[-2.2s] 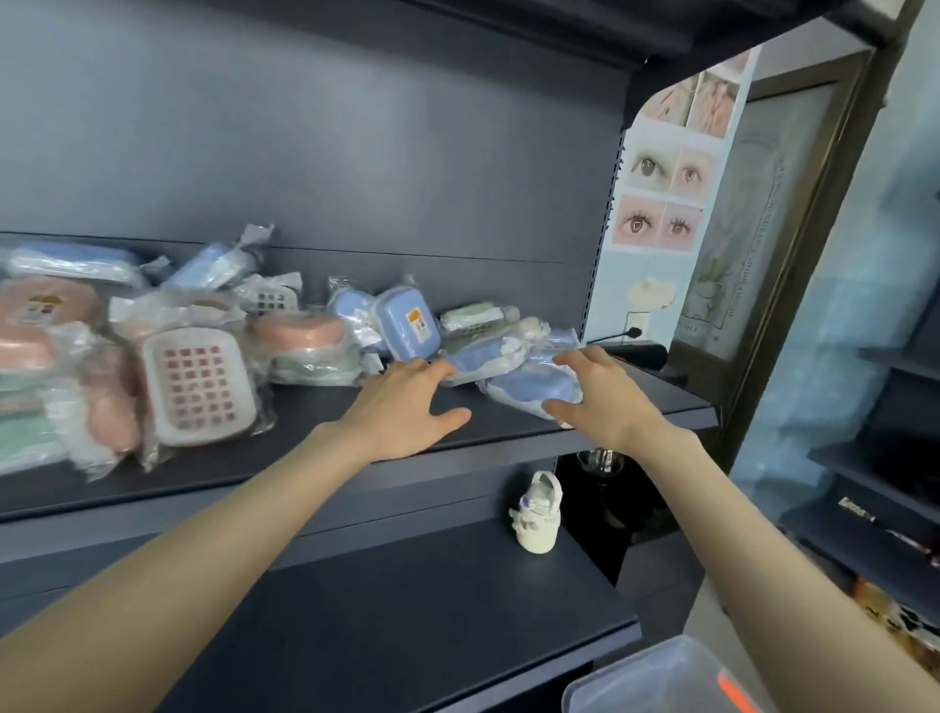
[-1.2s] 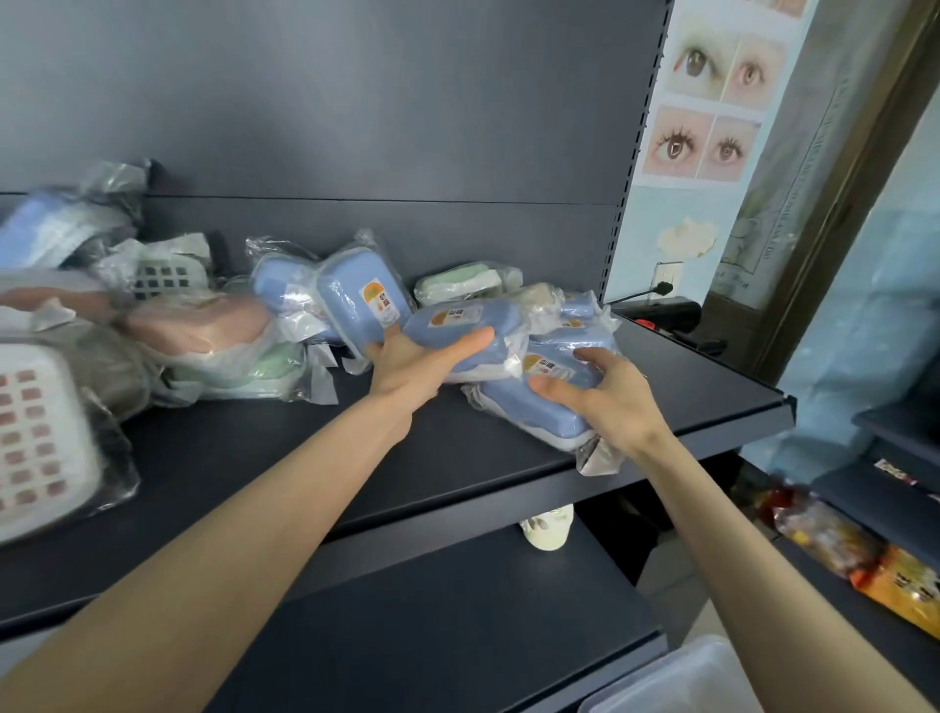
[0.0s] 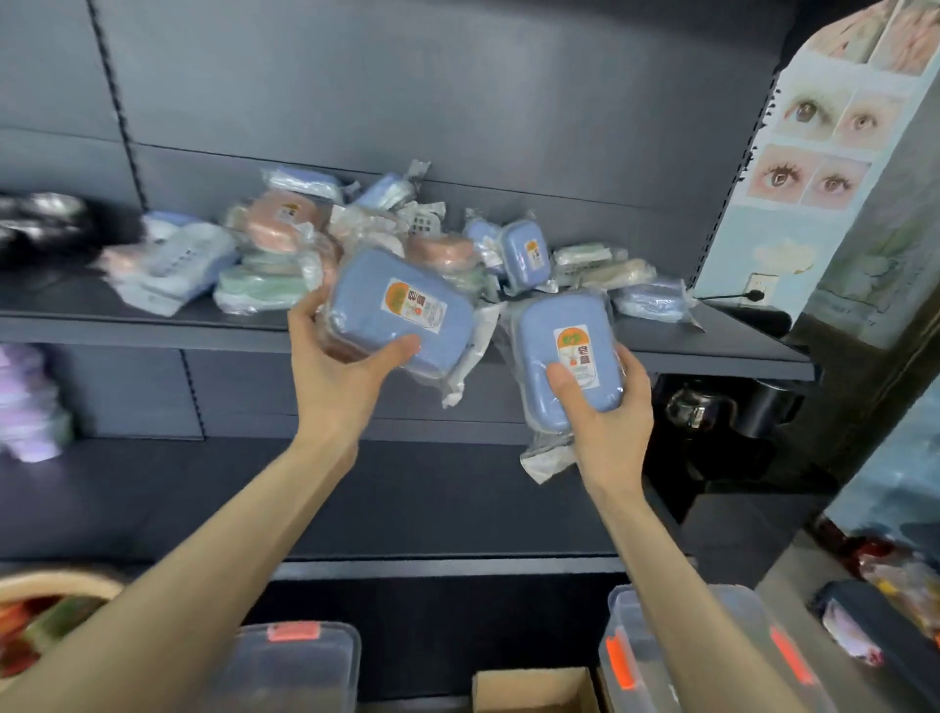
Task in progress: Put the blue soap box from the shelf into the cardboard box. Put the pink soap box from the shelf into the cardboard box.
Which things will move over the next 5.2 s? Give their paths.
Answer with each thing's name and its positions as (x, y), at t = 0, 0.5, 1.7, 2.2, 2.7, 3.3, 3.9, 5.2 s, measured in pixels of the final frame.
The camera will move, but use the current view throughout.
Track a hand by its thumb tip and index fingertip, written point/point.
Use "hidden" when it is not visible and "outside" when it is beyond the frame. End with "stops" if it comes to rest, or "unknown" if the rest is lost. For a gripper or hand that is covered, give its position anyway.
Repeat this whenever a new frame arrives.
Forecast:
blue soap box in plastic wrap: (399, 312) outside outside outside outside outside stops
blue soap box in plastic wrap: (567, 360) (164, 451) outside outside outside outside stops
left hand: (419, 343)/(342, 292) outside outside outside outside outside outside (336, 283)/(327, 249)
right hand: (555, 366)/(603, 342) (123, 467)/(227, 417) outside outside outside outside outside (403, 291)/(422, 253)

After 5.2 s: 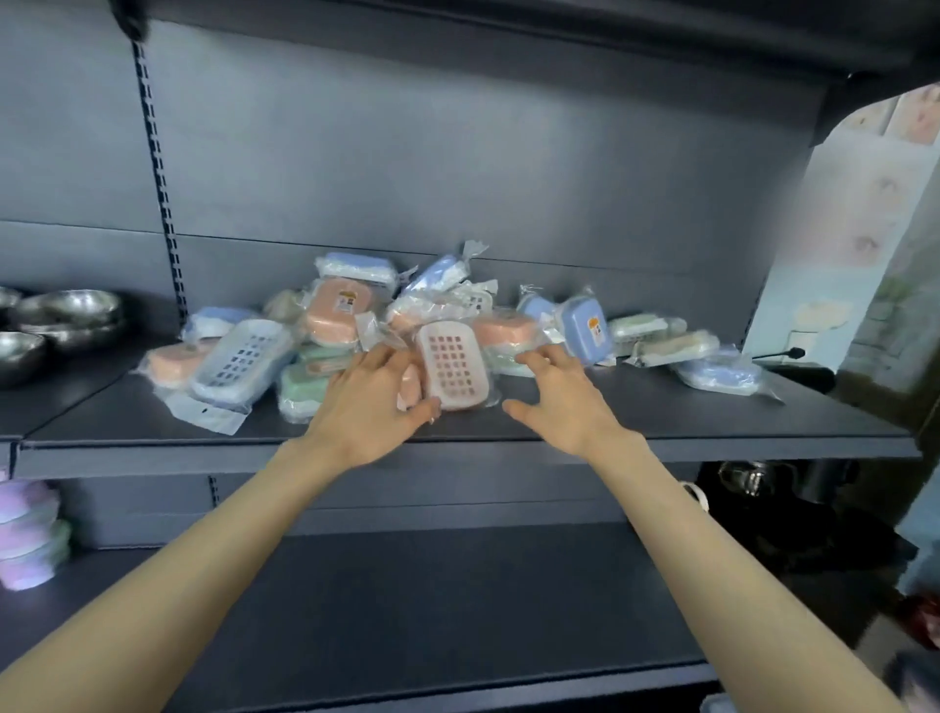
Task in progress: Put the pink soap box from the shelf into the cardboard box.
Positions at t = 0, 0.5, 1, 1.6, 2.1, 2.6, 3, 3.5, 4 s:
pink soap box in plastic wrap: (407, 382) (400, 364) (401, 367) (428, 374) (428, 533) outside hidden outside outside
pink soap box with white slotted base: (452, 363) (455, 362) (468, 365) (508, 386) (546, 532) outside outside outside outside
left hand: (437, 396)/(419, 354) (436, 352)/(375, 329) (408, 345)/(379, 332) (421, 370)/(386, 337) (463, 614)/(388, 511) outside unknown
right hand: (505, 397)/(518, 350) (457, 364)/(468, 345) (472, 361)/(474, 356) (509, 379)/(521, 370) (573, 483)/(551, 442) outside unknown

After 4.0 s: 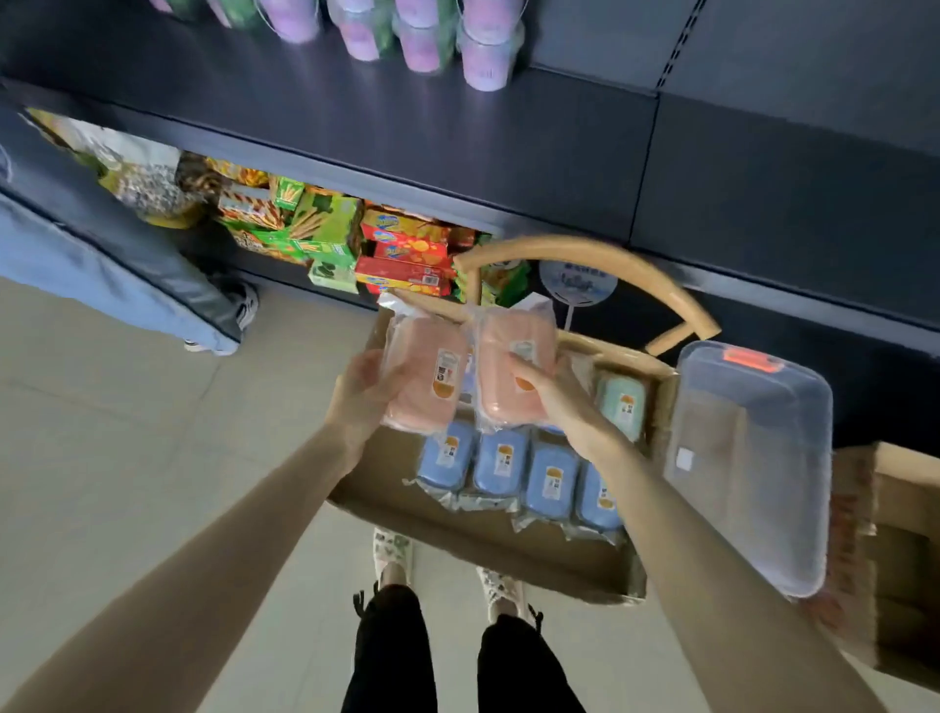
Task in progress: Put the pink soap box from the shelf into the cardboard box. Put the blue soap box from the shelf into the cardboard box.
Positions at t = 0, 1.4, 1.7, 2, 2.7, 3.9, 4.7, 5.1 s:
pink soap box in plastic wrap: (427, 373) (424, 343) stops
pink soap box with white slotted base: (515, 365) (473, 352) stops
left hand: (421, 364)/(406, 358) (412, 344)/(406, 326) (416, 330)/(415, 311) (475, 291)/(485, 258) unknown
right hand: (499, 352)/(522, 354) (461, 349)/(498, 342) (487, 354)/(509, 338) (573, 329)/(601, 302) unknown

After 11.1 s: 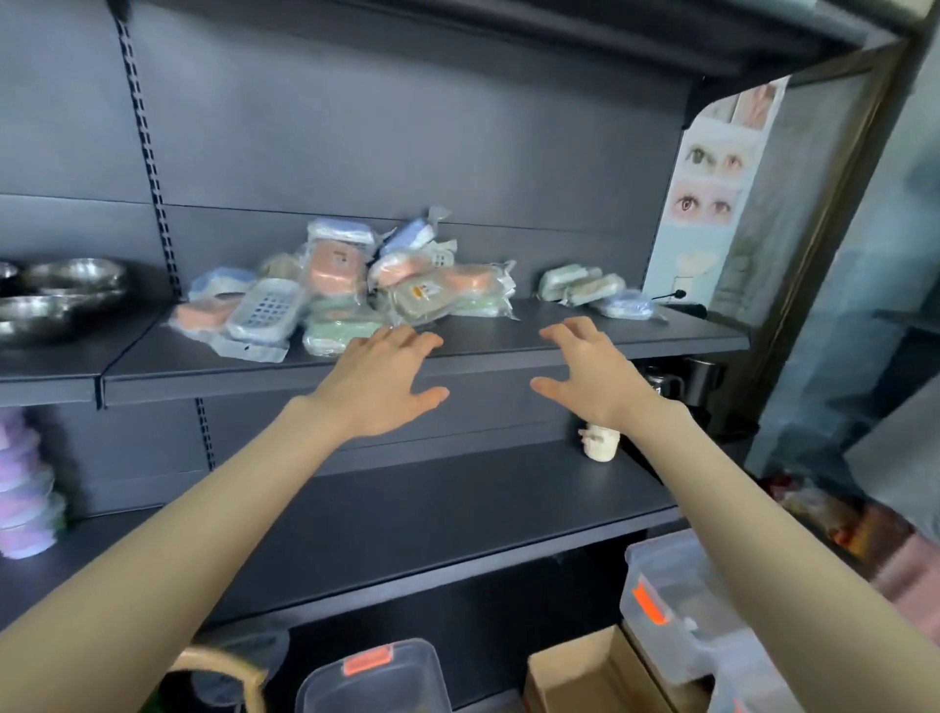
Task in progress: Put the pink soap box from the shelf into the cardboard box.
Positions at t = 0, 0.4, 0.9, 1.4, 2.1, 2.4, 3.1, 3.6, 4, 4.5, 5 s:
pink soap box in plastic wrap: (401, 269) (401, 269) (401, 269) (408, 262) (414, 243) (416, 235) (405, 296) (310, 526) outside outside outside
pink soap box in plastic wrap: (467, 279) (467, 279) (467, 279) (463, 274) (477, 254) (484, 249) (484, 284) (440, 492) outside outside outside
left hand: (449, 384)/(439, 329) (486, 310)/(473, 277) (475, 282)/(459, 266) (430, 263)/(399, 236) (425, 233)/(396, 219) (418, 223)/(390, 224) (407, 289)/(389, 301) (291, 541)/(282, 542) outside outside outside
right hand: (532, 377)/(541, 326) (536, 309)/(542, 279) (510, 283)/(509, 265) (463, 269)/(479, 277) (471, 262)/(491, 245) (475, 259)/(500, 245) (490, 298)/(507, 294) (439, 497)/(447, 463) outside/(219, 667) outside outside

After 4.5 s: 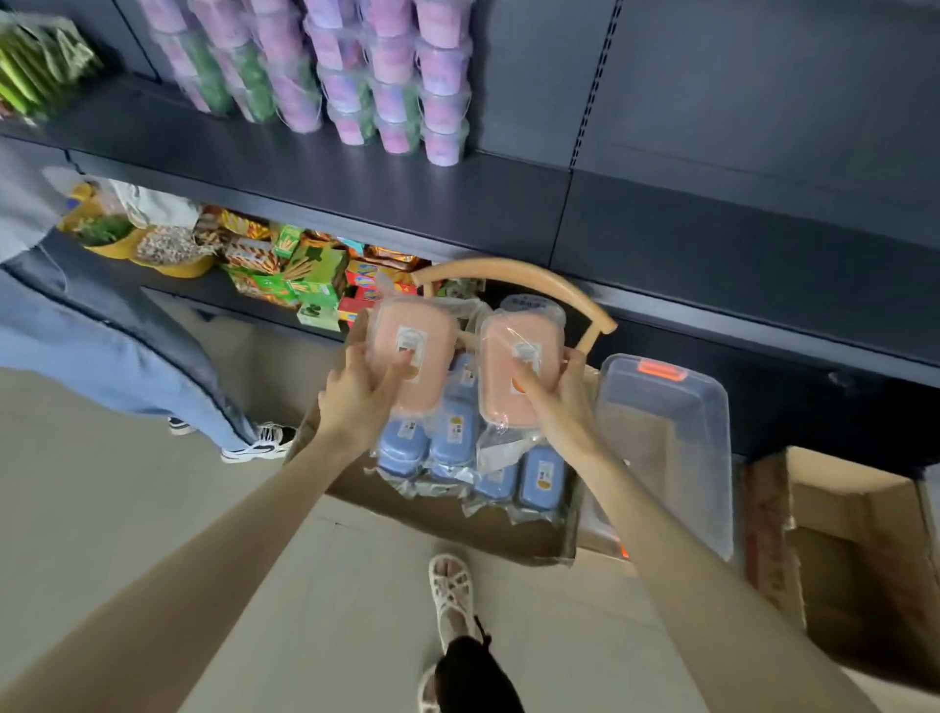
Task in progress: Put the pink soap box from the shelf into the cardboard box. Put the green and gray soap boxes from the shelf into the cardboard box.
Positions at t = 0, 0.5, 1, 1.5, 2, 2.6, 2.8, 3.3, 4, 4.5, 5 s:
pink soap box in plastic wrap: (410, 354) (403, 347) (448, 354) (468, 360) (470, 370) (471, 371) (471, 364) (471, 364) hidden hidden hidden
pink soap box in plastic wrap: (520, 366) (466, 354) (500, 369) (511, 374) (541, 381) (553, 392) (557, 395) (557, 395) hidden hidden hidden
left hand: (406, 350)/(368, 344) (398, 343)/(384, 350) (445, 348)/(427, 348) (469, 358)/(454, 353) (470, 368)/(460, 351) (466, 374)/(461, 361) (470, 378)/(469, 363) (624, 293)/(640, 264) outside outside outside
right hand: (509, 359)/(544, 349) (458, 340)/(487, 350) (493, 359)/(520, 370) (507, 364)/(532, 370) (538, 373)/(561, 375) (546, 392)/(574, 386) (546, 402)/(566, 392) (694, 344)/(719, 319) outside outside outside

